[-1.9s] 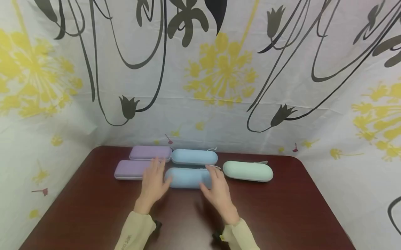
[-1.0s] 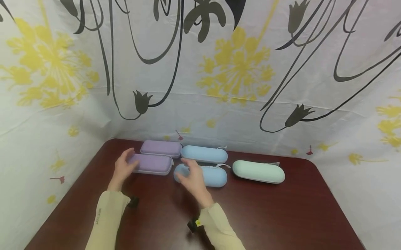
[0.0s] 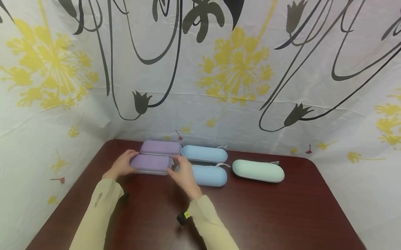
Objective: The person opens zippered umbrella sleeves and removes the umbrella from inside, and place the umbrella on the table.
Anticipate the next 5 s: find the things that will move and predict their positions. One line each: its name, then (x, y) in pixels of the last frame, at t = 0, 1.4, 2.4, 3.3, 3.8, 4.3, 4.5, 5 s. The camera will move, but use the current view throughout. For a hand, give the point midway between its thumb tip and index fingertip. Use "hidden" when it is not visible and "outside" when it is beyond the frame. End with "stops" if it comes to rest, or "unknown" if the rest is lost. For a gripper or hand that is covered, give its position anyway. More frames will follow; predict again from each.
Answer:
purple zippered umbrella case: (151, 164) (151, 190) (162, 205) (192, 211) (200, 213) stops
left hand: (141, 162) (139, 189) (151, 204) (180, 206) (188, 208) stops
right hand: (173, 163) (176, 183) (195, 193) (222, 205) stops

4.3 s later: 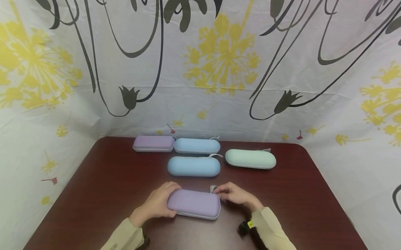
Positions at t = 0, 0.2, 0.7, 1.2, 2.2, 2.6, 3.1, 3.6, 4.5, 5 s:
purple zippered umbrella case: (194, 204) (194, 204) (194, 204) (193, 203) (194, 203) (194, 202) (194, 202) (194, 203) (194, 210) (194, 214)
left hand: (182, 201) (182, 201) (182, 201) (182, 201) (178, 200) (179, 201) (179, 203) (180, 207) (185, 226) (190, 234)
right hand: (219, 196) (218, 195) (218, 194) (226, 199) (229, 211) (229, 214) (227, 216) (223, 216) (216, 219) (216, 219)

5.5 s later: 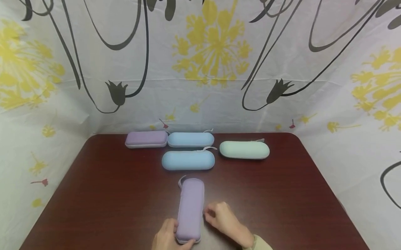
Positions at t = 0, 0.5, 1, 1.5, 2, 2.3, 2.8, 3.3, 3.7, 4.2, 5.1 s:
purple zippered umbrella case: (190, 210) (191, 214) (193, 216) (192, 215) (192, 212) (192, 209) (192, 203) (193, 196) (194, 191) stops
right hand: (210, 214) (210, 210) (210, 208) (209, 207) (214, 208) (216, 207) (224, 200) (227, 195) (228, 196) (229, 199) (228, 201)

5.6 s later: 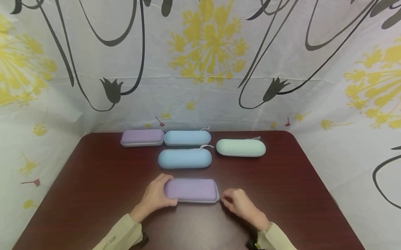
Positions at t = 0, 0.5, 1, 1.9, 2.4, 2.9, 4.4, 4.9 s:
left hand: (179, 190) (180, 190) (179, 190) (176, 190) (176, 191) (174, 190) (184, 174) (189, 187)
right hand: (225, 201) (220, 203) (212, 204) (199, 204) (190, 206) (207, 182) (206, 212) (209, 197)

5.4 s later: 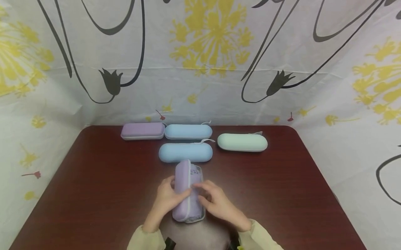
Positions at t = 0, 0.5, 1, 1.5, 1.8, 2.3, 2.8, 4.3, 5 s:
purple zippered umbrella case: (189, 192) (186, 192) (181, 193) (180, 193) (180, 193) (181, 193) (174, 195) hidden (76, 185)
folded purple umbrella: (196, 192) (196, 192) (192, 194) (192, 194) (193, 193) (193, 191) (203, 181) (288, 192) (288, 193)
left hand: (186, 184) (180, 187) (177, 191) (176, 192) (176, 192) (176, 192) (166, 195) unknown
right hand: (201, 190) (197, 180) (194, 182) (194, 181) (195, 181) (198, 176) (212, 167) (296, 178) (293, 180)

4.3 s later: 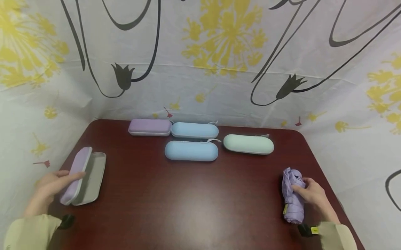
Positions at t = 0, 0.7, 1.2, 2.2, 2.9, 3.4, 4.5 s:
purple zippered umbrella case: (150, 127) (150, 127) (150, 127) (150, 127) (150, 127) (151, 127) (148, 136)
right hand: (302, 182) (299, 184) (299, 182) (196, 153) (172, 145) (168, 141) (171, 149)

